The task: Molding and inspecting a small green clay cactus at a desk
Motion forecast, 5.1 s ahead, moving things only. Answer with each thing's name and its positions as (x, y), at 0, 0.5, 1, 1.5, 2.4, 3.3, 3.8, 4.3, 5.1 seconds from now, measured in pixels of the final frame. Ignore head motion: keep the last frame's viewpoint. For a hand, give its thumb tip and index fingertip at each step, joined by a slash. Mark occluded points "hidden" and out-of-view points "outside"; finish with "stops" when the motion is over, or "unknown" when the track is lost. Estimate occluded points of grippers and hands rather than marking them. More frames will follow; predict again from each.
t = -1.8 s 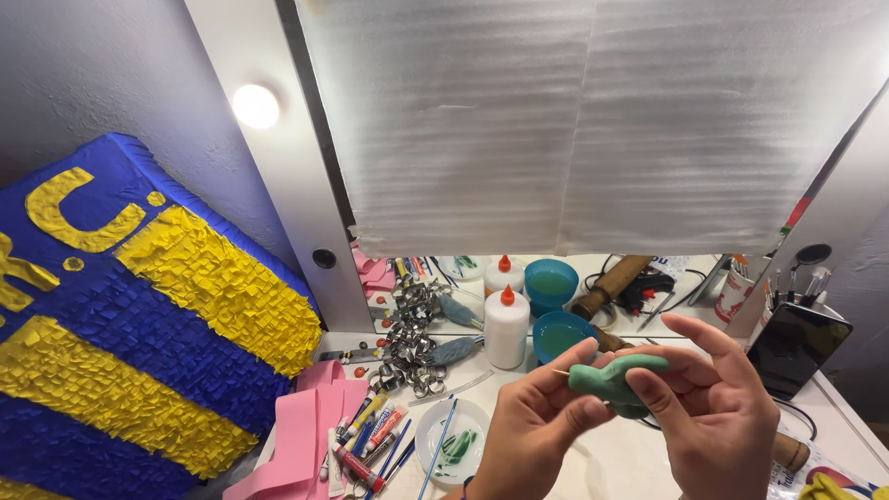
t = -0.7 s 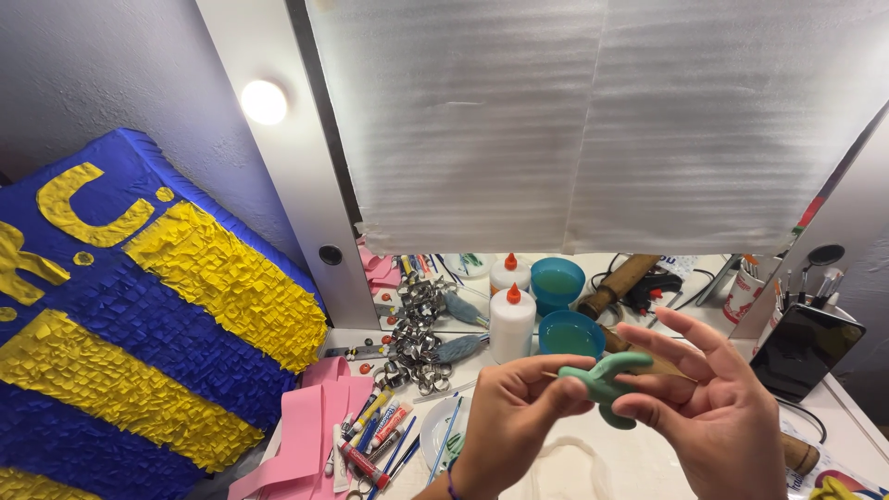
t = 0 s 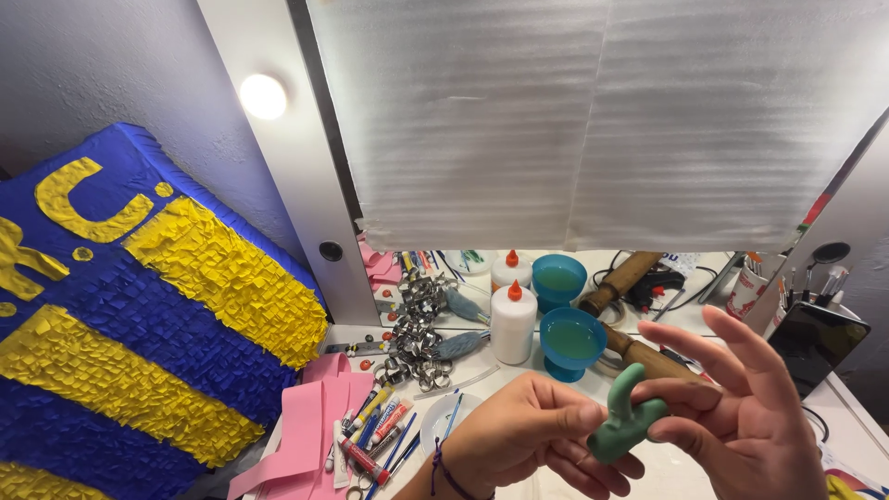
green clay cactus: (625, 419) (624, 420) (608, 411) (599, 404) (590, 399) (600, 395) (528, 334) (520, 330) (532, 336)
left hand: (603, 415)/(628, 447) (599, 434)/(597, 447) (596, 444)/(633, 423) (600, 449)/(585, 415) (602, 447)/(576, 413) (596, 425)/(614, 409) (525, 359)/(539, 316) (509, 348)/(535, 320) (519, 352)/(548, 329)
right hand: (659, 432)/(708, 317) (689, 433)/(780, 358) (773, 445)/(686, 424) (741, 439)/(653, 415) (633, 468)/(698, 416) (644, 460)/(654, 426) (617, 324)/(617, 300) (562, 373)/(569, 345) (574, 342)/(588, 317)

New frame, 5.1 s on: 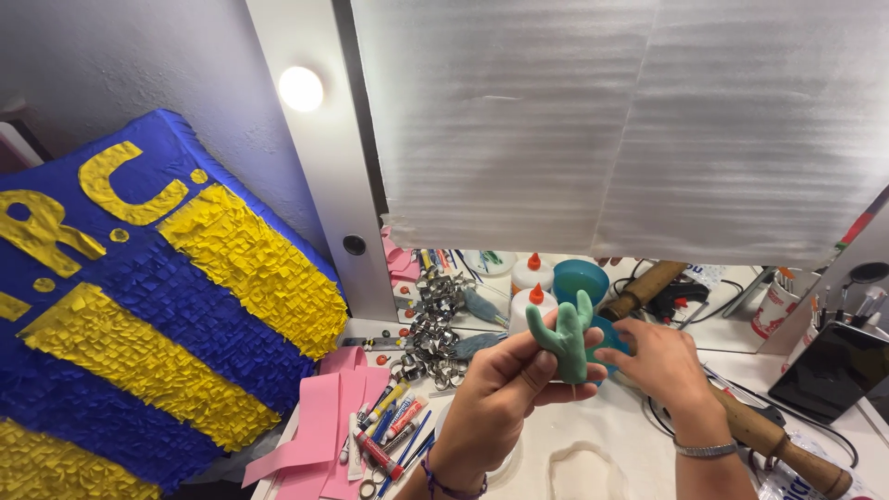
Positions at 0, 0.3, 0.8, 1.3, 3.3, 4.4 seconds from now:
green clay cactus: (568, 340) (587, 363) (609, 384) (615, 390) (621, 397) (622, 413)
left hand: (555, 355)/(584, 335) (573, 377)/(598, 338) (606, 405)/(614, 343) (613, 414)/(620, 351) (617, 426)/(612, 347) (625, 421)/(511, 317)
right hand: (599, 350)/(613, 326) (656, 371)/(654, 328) (636, 447)/(628, 380) (642, 456)/(631, 376) (700, 432)/(740, 408) (643, 421)/(646, 389)

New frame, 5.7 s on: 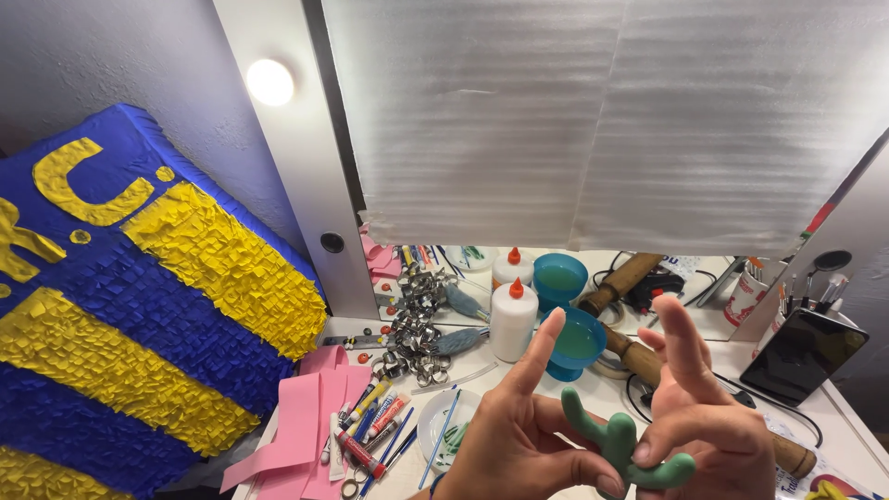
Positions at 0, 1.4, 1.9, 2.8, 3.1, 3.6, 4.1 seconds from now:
green clay cactus: (620, 449) (609, 431) (604, 419) (599, 391) (594, 384) (606, 390) (609, 394)
left hand: (615, 478)/(554, 314) (608, 455)/(568, 323) (602, 445)/(552, 316) (588, 405)/(602, 362) (586, 398)/(592, 360) (584, 391)/(600, 370) (588, 391)/(598, 372)
right hand: (656, 470)/(650, 474) (662, 467)/(635, 437) (633, 443)/(628, 421) (633, 405)/(639, 361) (635, 393)/(645, 378) (631, 403)/(623, 371) (631, 399)/(649, 397)

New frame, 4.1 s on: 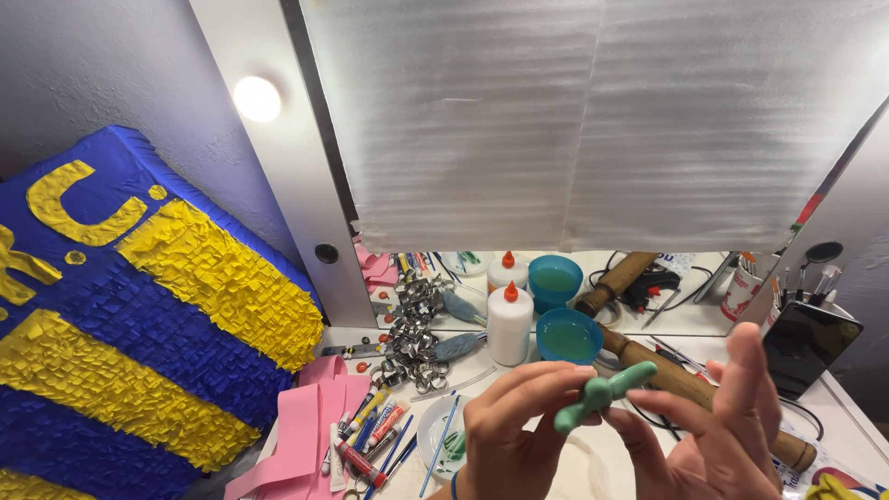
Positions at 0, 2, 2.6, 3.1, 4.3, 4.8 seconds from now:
green clay cactus: (599, 394) (571, 375) (568, 384) (576, 388) (576, 390) (581, 407)
left hand: (578, 393)/(587, 373) (563, 385)/(563, 344) (562, 388)/(571, 354) (572, 399)/(574, 363) (574, 407)/(579, 368) (573, 411)/(584, 379)
right hand: (622, 399)/(639, 396) (637, 413)/(637, 383) (618, 402)/(616, 366) (617, 407)/(609, 372) (628, 408)/(610, 365) (617, 424)/(611, 378)

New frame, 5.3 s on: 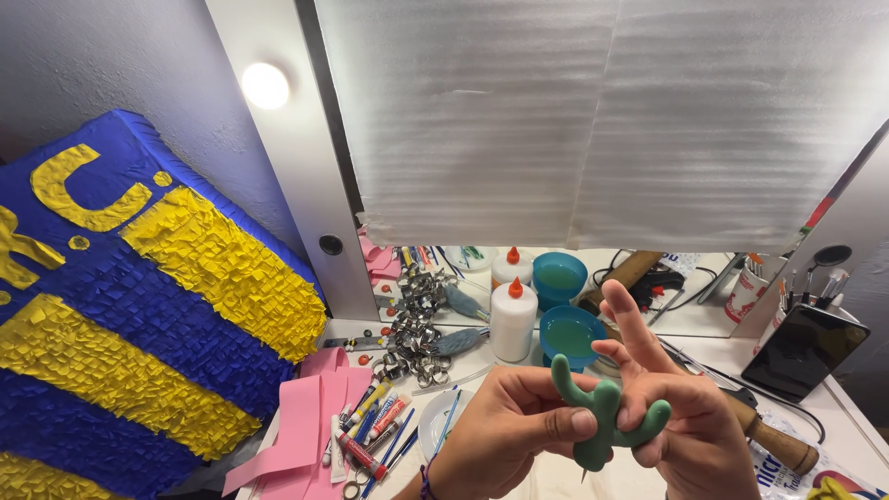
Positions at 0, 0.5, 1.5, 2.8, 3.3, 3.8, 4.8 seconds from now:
green clay cactus: (601, 422) (615, 440) (597, 417) (597, 410) (582, 389) (574, 377) (522, 317)
left hand: (590, 418)/(611, 392) (601, 436)/(620, 413) (590, 423)/(601, 389) (586, 409)/(601, 382) (579, 405)/(579, 365) (570, 390)/(569, 352) (520, 329)/(527, 298)
right hand: (630, 441)/(635, 436) (676, 464)/(652, 436) (652, 444)/(621, 392) (631, 434)/(641, 396) (793, 406)/(759, 391) outside (551, 365)/(572, 344)

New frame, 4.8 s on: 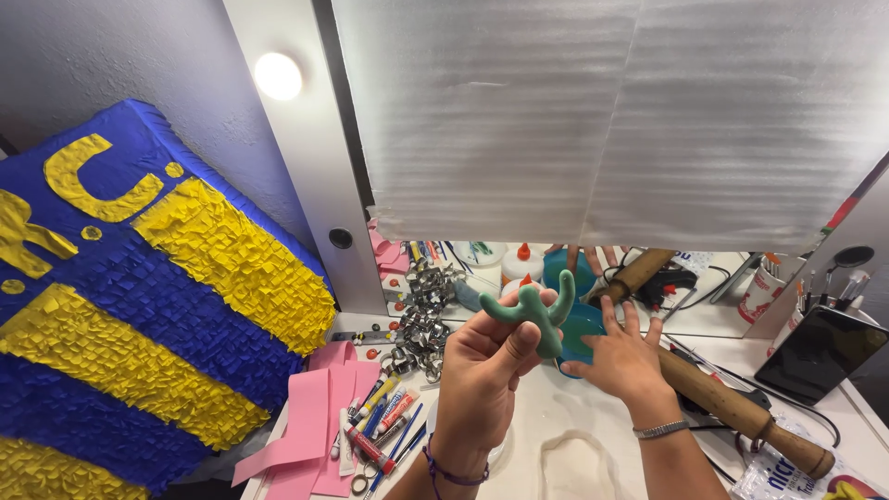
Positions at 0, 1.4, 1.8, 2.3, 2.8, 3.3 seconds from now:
green clay cactus: (536, 315) (555, 325) (567, 337) (572, 343) (577, 351) (584, 365)
left hand: (534, 327)/(541, 295) (553, 339)/(556, 302) (570, 356)/(566, 309) (568, 359)/(571, 316) (565, 357)/(581, 322) (567, 366)/(601, 331)
right hand: (561, 363)/(582, 342) (641, 388)/(630, 320) (608, 435)/(595, 352) (663, 416)/(618, 364) (667, 475)/(621, 359) (696, 494)/(622, 380)

